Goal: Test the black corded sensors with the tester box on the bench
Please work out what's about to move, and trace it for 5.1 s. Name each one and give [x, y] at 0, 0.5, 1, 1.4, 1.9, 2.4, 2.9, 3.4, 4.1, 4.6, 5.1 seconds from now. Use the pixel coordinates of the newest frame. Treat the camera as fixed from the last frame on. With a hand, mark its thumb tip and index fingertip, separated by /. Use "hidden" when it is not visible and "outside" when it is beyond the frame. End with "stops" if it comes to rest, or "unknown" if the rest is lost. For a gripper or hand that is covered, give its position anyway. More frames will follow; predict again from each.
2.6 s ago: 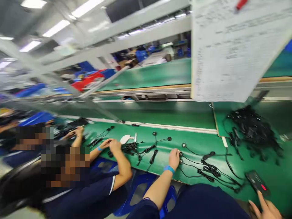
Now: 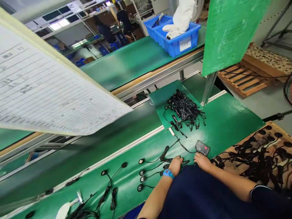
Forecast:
small silver cylinder: [142, 173] [142, 173] [142, 173] [142, 173] [142, 173] [143, 166] [144, 160] [144, 160] [143, 162] [149, 154] [160, 149]
left hand: [181, 163]/[182, 165] [178, 144]/[177, 141] [185, 156]/[184, 158] [186, 156]/[185, 159] [185, 155]/[185, 154] [147, 161]/[143, 155] [147, 161]/[144, 159] [147, 161]/[144, 158] [142, 160]/[141, 165] [147, 154]/[147, 156] [183, 160]/[183, 160]
right hand: [194, 160]/[194, 162] [191, 157]/[189, 156] [189, 156]/[187, 154] [190, 156]/[187, 155] [191, 158]/[189, 154] [203, 162]/[202, 153] [204, 160]/[202, 152] [204, 159]/[203, 152] [205, 160]/[202, 153] [203, 160]/[201, 153] [192, 157]/[193, 158]

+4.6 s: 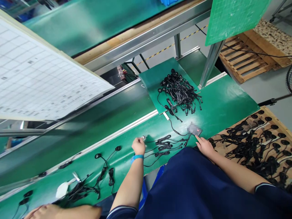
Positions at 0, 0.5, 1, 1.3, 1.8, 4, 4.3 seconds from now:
bunch of black corded sensors: [163, 147] [163, 147] [156, 152] [158, 152] [151, 166] hidden outside
small silver cylinder: [143, 138] [155, 134] [155, 134] [155, 134] [155, 134] hidden hidden
left hand: [141, 138]/[142, 141] [178, 143]/[177, 143] [177, 144]/[177, 143] [161, 160]/[161, 150] [148, 168]/[145, 160] outside outside
right hand: [197, 142]/[195, 136] [187, 140]/[188, 141] [187, 139]/[188, 137] [175, 154]/[170, 139] [163, 158]/[164, 149] outside outside

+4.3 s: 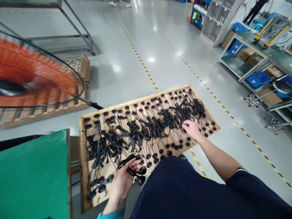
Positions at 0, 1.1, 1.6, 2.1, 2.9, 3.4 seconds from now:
bunch of black corded sensors: [133, 167] [150, 156] [157, 151] [157, 149] [145, 154] [147, 156]
black corded sensor: hidden hidden [162, 156] [172, 143] [181, 132] [184, 134]
left hand: [130, 161]/[135, 159] [147, 151]/[148, 149] [157, 146]/[156, 145] [156, 147]/[158, 148] [143, 154]/[144, 154] [145, 154]/[147, 154]
right hand: [183, 126]/[182, 126] [161, 156]/[160, 153] [159, 162]/[160, 158] [179, 141]/[179, 141] [184, 139]/[184, 141] [185, 139]/[186, 139]

